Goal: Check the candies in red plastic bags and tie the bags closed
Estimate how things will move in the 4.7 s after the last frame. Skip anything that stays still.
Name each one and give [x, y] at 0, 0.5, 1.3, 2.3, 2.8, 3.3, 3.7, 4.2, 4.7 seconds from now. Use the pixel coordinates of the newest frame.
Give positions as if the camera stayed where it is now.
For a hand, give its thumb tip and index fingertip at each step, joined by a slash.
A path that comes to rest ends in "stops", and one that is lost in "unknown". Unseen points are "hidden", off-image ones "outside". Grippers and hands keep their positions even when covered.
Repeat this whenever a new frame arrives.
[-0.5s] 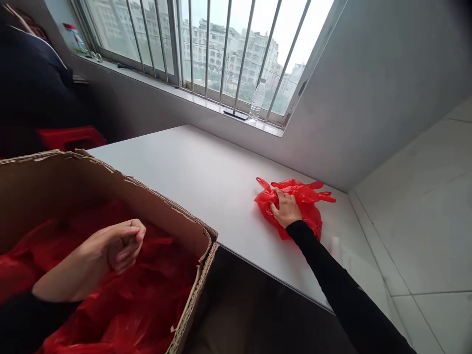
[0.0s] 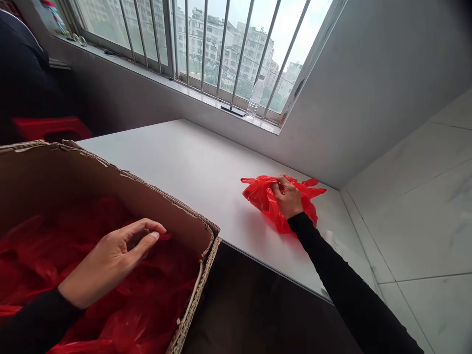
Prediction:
red plastic candy bag: [264, 196] [255, 243] [265, 241] [272, 242] [279, 244] [289, 244] [287, 246] [274, 249] [286, 252]
left hand: [165, 235]/[163, 233] [234, 234]/[232, 227] [264, 222]/[264, 223] [262, 211]/[261, 213] [278, 240]/[264, 241] [293, 233]/[277, 238] [295, 239]/[277, 221] [289, 233]/[275, 232] [293, 239]/[286, 224]
right hand: [275, 182]/[270, 183] [265, 226]/[263, 222] [291, 235]/[289, 235] [311, 236]/[308, 240] [318, 250]/[315, 241] [329, 273]/[330, 258] [375, 308]/[398, 296] [287, 266]/[285, 259] [321, 271]/[325, 241]

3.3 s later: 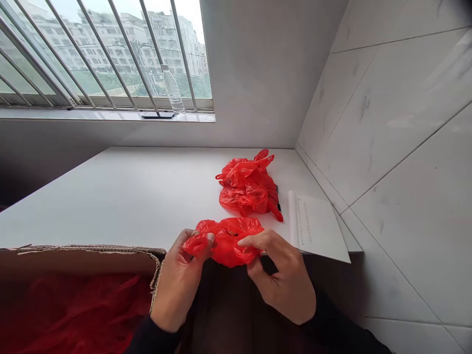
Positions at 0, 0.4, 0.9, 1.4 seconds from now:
red plastic candy bag: [230, 242] [236, 241] [230, 248] [238, 247]
left hand: [215, 235]/[208, 245] [220, 240]/[207, 227] [216, 236]/[207, 239] [218, 241]/[214, 226]
right hand: [255, 258]/[241, 249] [271, 286]/[256, 281] [241, 260]/[240, 253] [266, 251]/[268, 218]

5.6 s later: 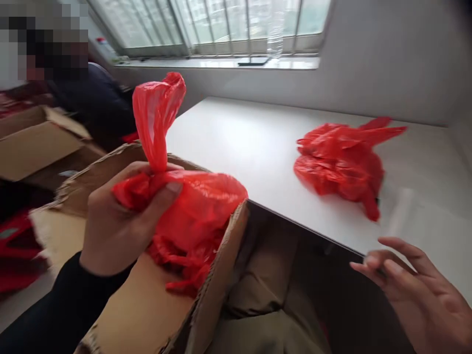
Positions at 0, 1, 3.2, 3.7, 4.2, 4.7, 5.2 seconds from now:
red plastic candy bag: [193, 205] [177, 283] hidden hidden hidden hidden hidden
red plastic candy bag: [332, 176] [332, 176] [332, 176] [311, 168] [300, 184] [314, 204] [315, 203]
left hand: [177, 193]/[180, 178] [176, 287]/[176, 279] unknown
right hand: [384, 264]/[376, 242] [287, 287]/[284, 286] [307, 208]/[297, 208] [305, 187]/[299, 182] [310, 196]/[302, 195] [335, 211]/[329, 209] [351, 207]/[348, 198]

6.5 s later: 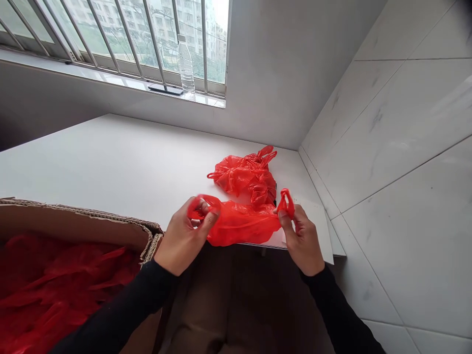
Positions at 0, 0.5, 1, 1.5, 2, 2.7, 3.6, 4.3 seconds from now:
red plastic candy bag: [242, 222] [242, 223] [241, 223] [241, 226] [241, 227] [240, 232] [235, 230] [240, 228]
left hand: [220, 210]/[210, 216] [220, 223]/[206, 219] [219, 237]/[216, 237] [221, 241]/[220, 238] [225, 234]/[223, 231] [229, 247]/[232, 231] [225, 240]/[223, 224] [218, 236]/[215, 220]
right hand: [282, 213]/[275, 213] [288, 214]/[286, 217] [296, 212]/[288, 211] [299, 219]/[296, 211] [256, 231]/[254, 242] [259, 232]/[258, 238] [239, 231]/[231, 223] [296, 247]/[282, 232]

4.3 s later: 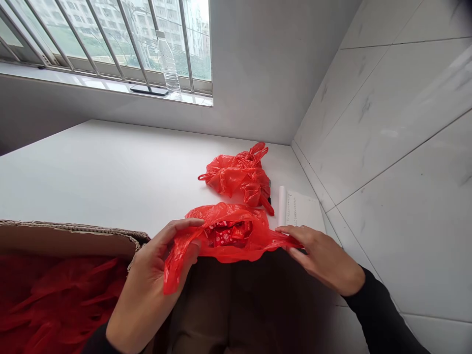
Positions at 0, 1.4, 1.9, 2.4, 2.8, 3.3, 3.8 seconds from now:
red plastic candy bag: [229, 233] [265, 331] [251, 310] [228, 324] [203, 300] [224, 334] [231, 282]
left hand: [204, 244]/[201, 227] [251, 289]/[263, 291] [249, 297]/[251, 283] unknown

